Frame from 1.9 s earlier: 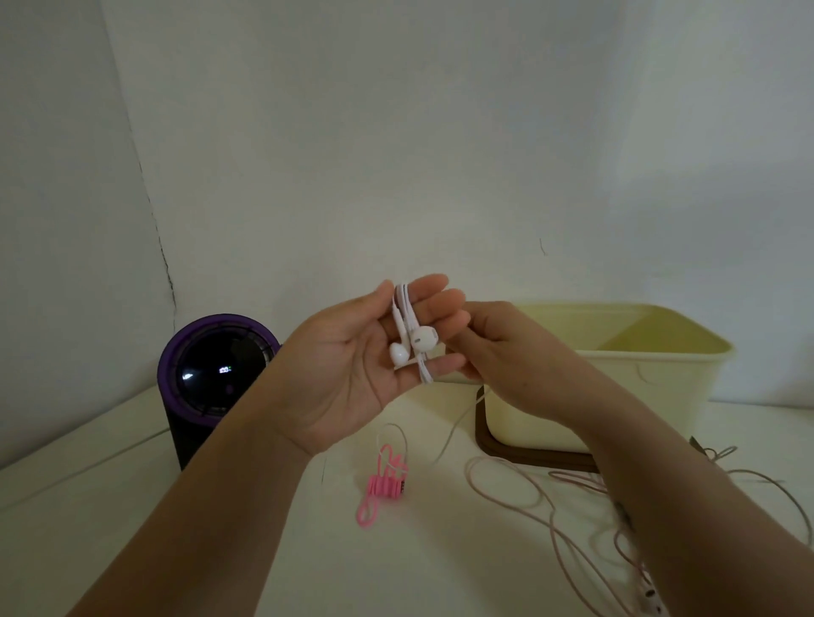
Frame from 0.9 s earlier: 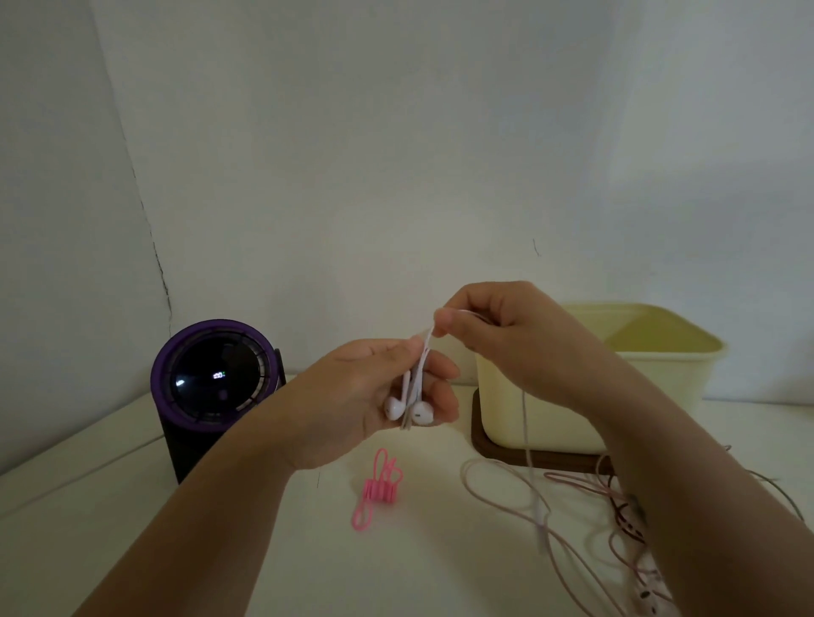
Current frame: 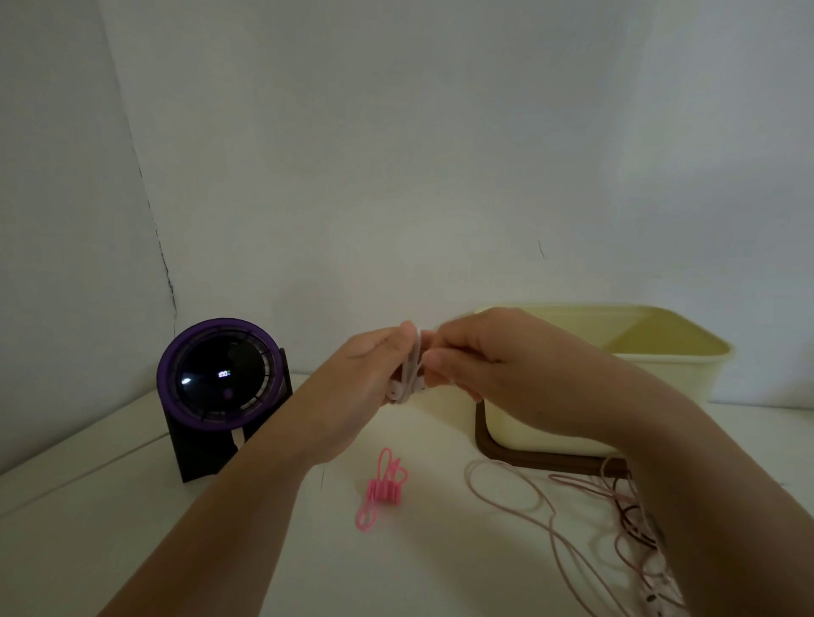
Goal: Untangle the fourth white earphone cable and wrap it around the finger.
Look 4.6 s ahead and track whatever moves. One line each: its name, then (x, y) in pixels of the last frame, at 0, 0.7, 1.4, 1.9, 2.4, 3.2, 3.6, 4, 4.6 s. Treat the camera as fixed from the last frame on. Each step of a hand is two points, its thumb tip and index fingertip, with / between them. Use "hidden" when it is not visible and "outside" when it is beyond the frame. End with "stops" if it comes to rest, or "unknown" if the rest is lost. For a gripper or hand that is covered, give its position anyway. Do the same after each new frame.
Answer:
white earphones: (411, 369) (417, 375) (451, 381) (452, 370) (464, 377) (449, 373) (447, 385) (445, 392) (445, 372)
left hand: (419, 321)/(456, 362) (426, 333)/(412, 382) (443, 335)/(429, 382) (450, 326)/(473, 359) (459, 339)/(468, 301) (441, 332)/(458, 363) (440, 366)/(457, 386) (426, 381)/(446, 397) (429, 356)/(461, 350)
right hand: (424, 349)/(440, 390) (429, 338)/(429, 355) (448, 381)/(452, 387) (452, 351)/(464, 369) (458, 374)/(469, 386) (460, 366)/(474, 377) (454, 362)/(457, 373) (451, 367)/(454, 379) (467, 361)/(461, 367)

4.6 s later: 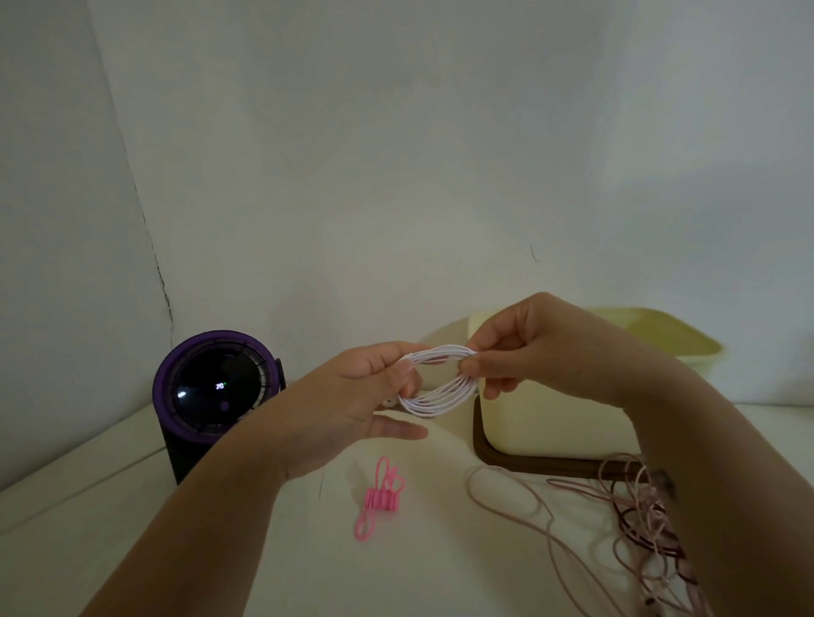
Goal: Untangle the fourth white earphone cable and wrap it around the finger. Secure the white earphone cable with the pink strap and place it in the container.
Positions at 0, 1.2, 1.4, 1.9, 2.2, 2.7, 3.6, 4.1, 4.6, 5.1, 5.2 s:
white earphones: (438, 379) (433, 357) (439, 386) (457, 392) (448, 398) (444, 399) (357, 477) (365, 476) (428, 338) (491, 285) (471, 316)
pink magnetic strap: hidden hidden hidden hidden hidden hidden (401, 480) (419, 478) (484, 332) (544, 288) (533, 305)
left hand: (422, 364)/(453, 356) (408, 353)/(438, 357) (431, 388)/(458, 378) (491, 411)/(498, 374) (453, 402)/(468, 421) (456, 396)/(443, 440) (357, 457)/(379, 487) (364, 460)/(385, 494) (428, 301)/(465, 354) (491, 274)/(508, 320) (472, 299)/(491, 348)
right hand: (459, 368)/(453, 374) (466, 332)/(445, 331) (461, 354)/(449, 355) (447, 371)/(435, 375) (445, 378)/(437, 384) (456, 379)/(439, 381) (386, 506)/(407, 499) (414, 502)/(424, 502) (459, 351)/(459, 360) (533, 323)/(541, 295) (547, 316)/(562, 287)

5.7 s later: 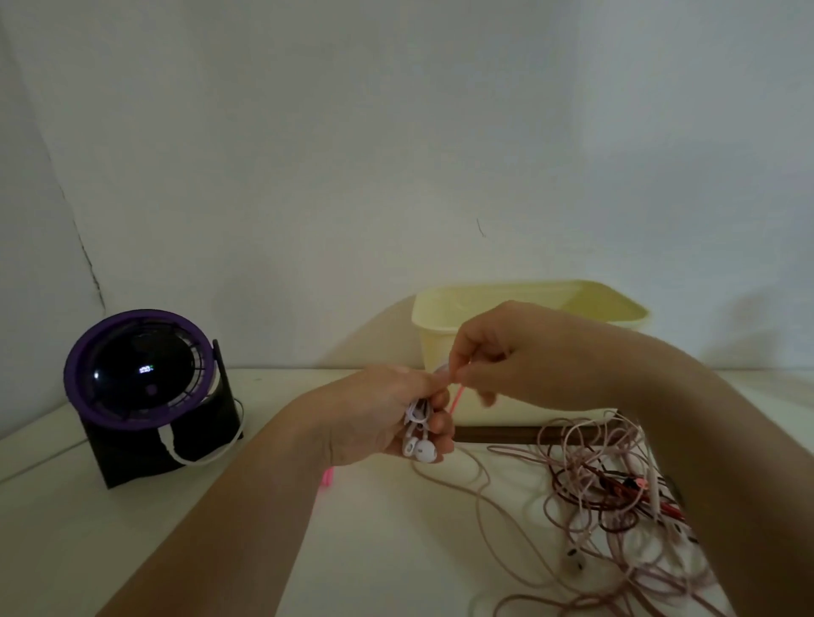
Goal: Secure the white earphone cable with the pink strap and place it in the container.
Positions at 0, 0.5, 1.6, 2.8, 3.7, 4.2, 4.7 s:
white earphones: (421, 410) (424, 399) (439, 348) (489, 357) (404, 327) (425, 299) (440, 331)
pink magnetic strap: (457, 392) (458, 383) (461, 332) (486, 325) (400, 315) (409, 286) (437, 313)
left hand: (454, 377)/(445, 406) (438, 368)/(441, 394) (454, 326)/(467, 354) (495, 333)/(496, 368) (411, 309)/(415, 315) (418, 278)/(438, 286) (441, 320)/(465, 302)
right hand: (448, 369)/(445, 383) (429, 356)/(425, 364) (436, 310)/(469, 324) (495, 346)/(494, 341) (405, 335)/(400, 331) (440, 295)/(431, 296) (455, 325)/(448, 318)

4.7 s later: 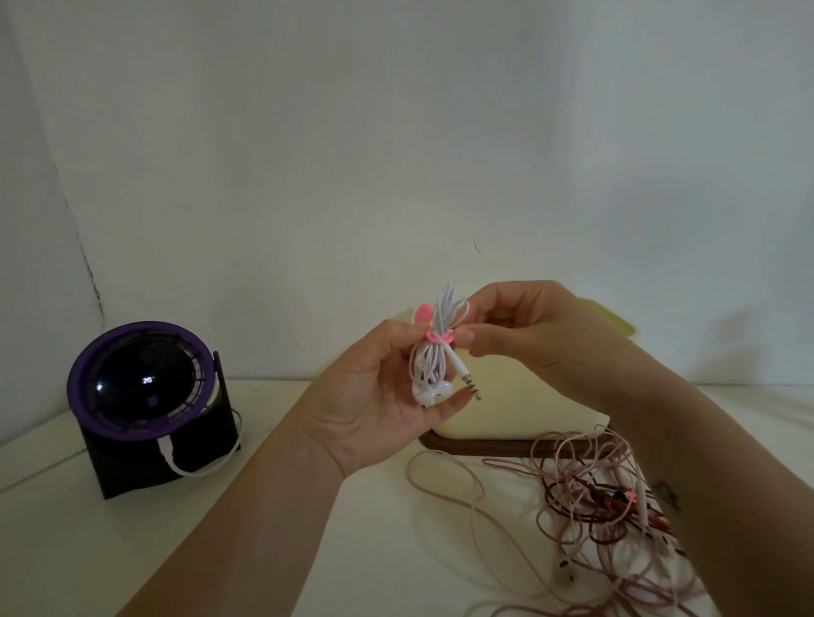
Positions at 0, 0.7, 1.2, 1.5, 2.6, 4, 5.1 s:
white earphones: (438, 347) (449, 327) (436, 332) (446, 346) (429, 335) (462, 311) hidden
pink magnetic strap: (435, 331) (447, 317) (444, 349) (447, 368) (425, 356) (469, 320) hidden
left hand: (439, 338)/(461, 320) (450, 353)/(464, 324) (443, 325)/(452, 332) (456, 341)/(455, 352) (436, 329)/(442, 340) (416, 328)/(419, 304) (519, 528)/(529, 488)
right hand: (452, 342)/(446, 335) (458, 322)/(456, 316) (456, 323)/(453, 304) (449, 333)/(455, 313) (470, 315)/(457, 291) (470, 316)/(475, 310) (528, 482)/(526, 495)

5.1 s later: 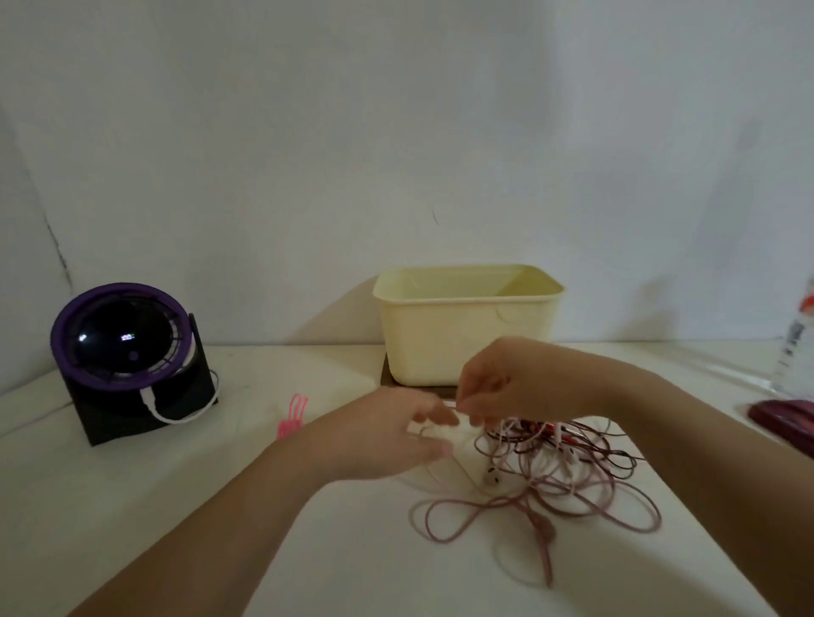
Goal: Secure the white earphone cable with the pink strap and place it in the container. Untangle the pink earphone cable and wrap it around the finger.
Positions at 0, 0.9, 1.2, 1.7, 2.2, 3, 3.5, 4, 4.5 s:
pale pink earphones: (464, 452) (486, 473) (499, 450) (441, 434) (421, 318) (457, 284) (459, 243) (431, 219) (424, 186)
dusky pink earphones: (541, 490) (541, 490) (553, 473) (556, 490) (544, 449) (558, 464) (544, 465) (537, 463) (537, 463)
dark red earphones: (553, 441) (553, 441) (548, 438) (536, 455) (556, 419) (609, 452) stops
left hand: (452, 440)/(463, 413) (480, 493)/(482, 458) (466, 466)/(462, 466) (448, 382)/(448, 388) (339, 200)/(353, 210) (504, 188)/(495, 237) (376, 249)/(368, 275) (395, 110)/(442, 173) outside/(426, 28)
right hand: (459, 403)/(457, 413) (508, 411)/(516, 423) (546, 341)/(545, 355) (514, 460)/(495, 443) (552, 380)/(562, 401) (487, 210)/(486, 229) (601, 216)/(569, 301) (491, 310)/(471, 323) (503, 387)/(482, 341)

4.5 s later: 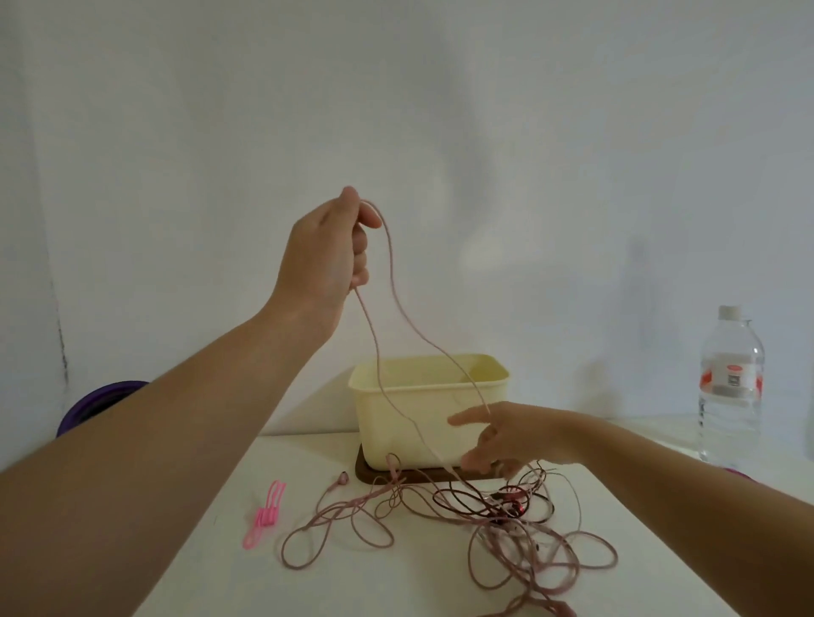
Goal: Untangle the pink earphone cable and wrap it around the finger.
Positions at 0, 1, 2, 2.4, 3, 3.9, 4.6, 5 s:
pale pink earphones: (388, 299) (497, 354) (437, 422) (506, 402) (492, 382) (318, 432) (286, 408) (317, 407)
dusky pink earphones: (490, 534) (490, 534) (506, 561) (523, 560) (541, 550) stops
left hand: (350, 190)/(374, 224) (329, 376)/(301, 394) (371, 524)/(382, 494) (481, 496)/(491, 487) (428, 433)/(466, 413) (309, 397)/(319, 423) (253, 323)/(268, 343) (305, 321)/(320, 344)
right hand: (457, 463)/(441, 423) (547, 352)/(556, 382) (432, 334)/(408, 362) (476, 321)/(451, 351) (471, 281)/(446, 316) (324, 360)/(296, 386) (384, 390)/(373, 374) (306, 332)/(300, 346)

